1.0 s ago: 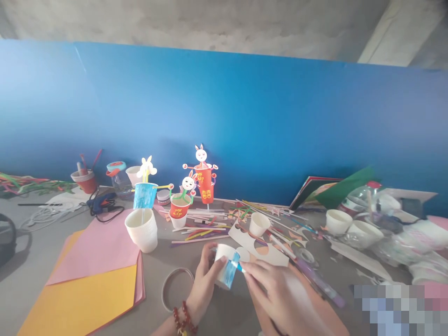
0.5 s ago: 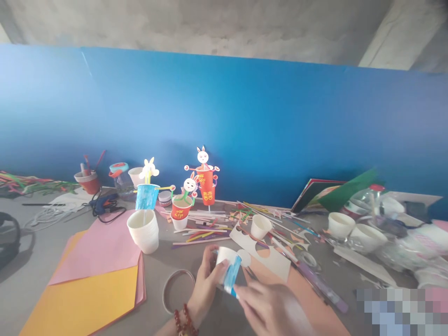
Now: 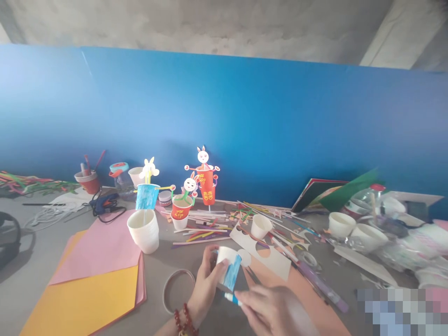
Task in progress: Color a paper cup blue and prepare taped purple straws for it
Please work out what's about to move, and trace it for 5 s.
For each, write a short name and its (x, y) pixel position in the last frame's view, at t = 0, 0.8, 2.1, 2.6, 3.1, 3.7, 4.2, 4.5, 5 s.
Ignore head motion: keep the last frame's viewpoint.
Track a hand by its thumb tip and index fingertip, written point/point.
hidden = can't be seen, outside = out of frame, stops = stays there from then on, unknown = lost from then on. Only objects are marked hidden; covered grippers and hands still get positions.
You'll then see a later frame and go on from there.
blue marker: (237, 301) (246, 261) (254, 269) (247, 274) (240, 261) (234, 282) (238, 273) (236, 276) (231, 297)
left hand: (226, 258)/(221, 251) (224, 256)/(221, 250) (219, 253)/(218, 249) (215, 250)/(216, 244) (220, 253)/(218, 245) (218, 251)/(217, 248) stops
right hand: (247, 295)/(242, 306) (251, 270)/(241, 268) (262, 278)/(253, 270) (253, 279)/(244, 271) (254, 272)/(238, 266) (254, 287)/(235, 279) (253, 284)/(235, 275) (250, 289)/(234, 281) (247, 296)/(232, 291)

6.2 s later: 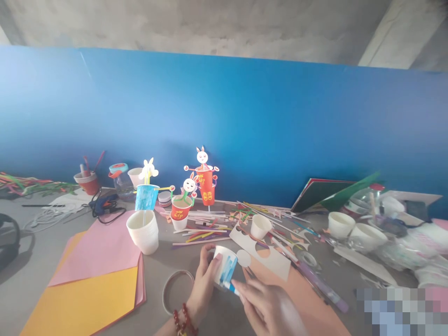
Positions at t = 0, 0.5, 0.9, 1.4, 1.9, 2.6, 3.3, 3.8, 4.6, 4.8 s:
blue marker: (235, 290) (237, 288) (237, 283) (235, 296) (238, 270) (241, 267) (244, 267) (244, 270) (240, 275) (243, 273)
right hand: (247, 297)/(233, 291) (249, 297)/(230, 284) (249, 296)/(231, 285) (245, 301)/(228, 291) (247, 279)/(234, 267) (249, 276)/(236, 267) (249, 275)/(237, 267) (250, 274)/(236, 265) (248, 280)/(233, 266) (250, 279)/(235, 266)

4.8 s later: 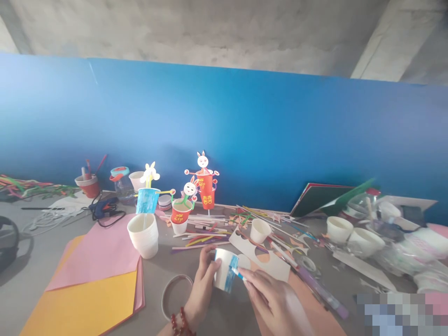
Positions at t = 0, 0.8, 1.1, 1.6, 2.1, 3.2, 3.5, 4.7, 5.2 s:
blue marker: (242, 277) (243, 268) (238, 269) (236, 276) (240, 266) (235, 286) (227, 290) (239, 265) (228, 297)
right hand: (250, 283)/(235, 270) (250, 280)/(236, 271) (250, 284)/(234, 273) (249, 286)/(233, 275) (249, 281)/(235, 270) (248, 289)/(233, 276) (245, 296)/(227, 283) (248, 284)/(234, 273) (247, 298)/(229, 286)

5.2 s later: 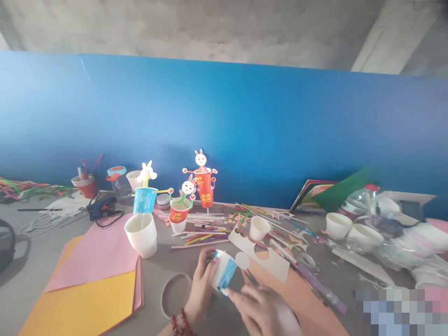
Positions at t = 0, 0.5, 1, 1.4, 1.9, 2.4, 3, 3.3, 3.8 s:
blue marker: (227, 293) (238, 265) (227, 288) (235, 271) (245, 273) (237, 284) (235, 292) (234, 296) (232, 304)
right hand: (246, 294)/(228, 283) (250, 282)/(234, 271) (245, 288)/(228, 277) (248, 284)/(231, 274) (250, 279)/(239, 268) (247, 296)/(238, 294) (242, 298)/(234, 294) stops

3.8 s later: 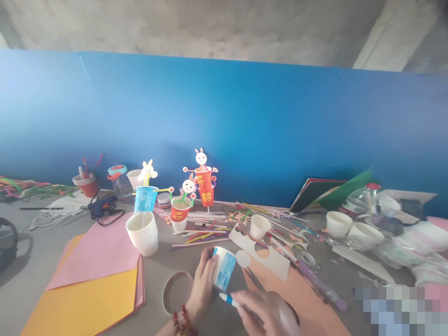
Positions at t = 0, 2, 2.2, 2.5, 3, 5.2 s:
blue marker: (232, 301) (241, 280) (237, 286) (233, 296) hidden (233, 278)
right hand: (243, 298)/(233, 295) (247, 286)/(239, 281) (245, 287)/(236, 283) (246, 291)/(237, 290) unknown

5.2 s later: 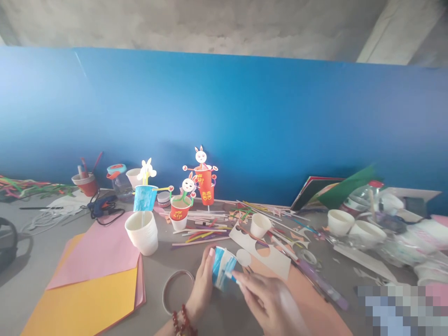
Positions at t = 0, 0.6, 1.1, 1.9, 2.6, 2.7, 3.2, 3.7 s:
blue marker: (234, 278) (233, 271) (230, 281) (240, 266) (234, 277) (242, 263) (237, 272) (235, 277)
right hand: (245, 290)/(230, 281) (244, 285)/(230, 276) (245, 283)/(230, 272) (252, 280)/(236, 270) (250, 283)/(235, 273) (252, 280)/(236, 269) stops

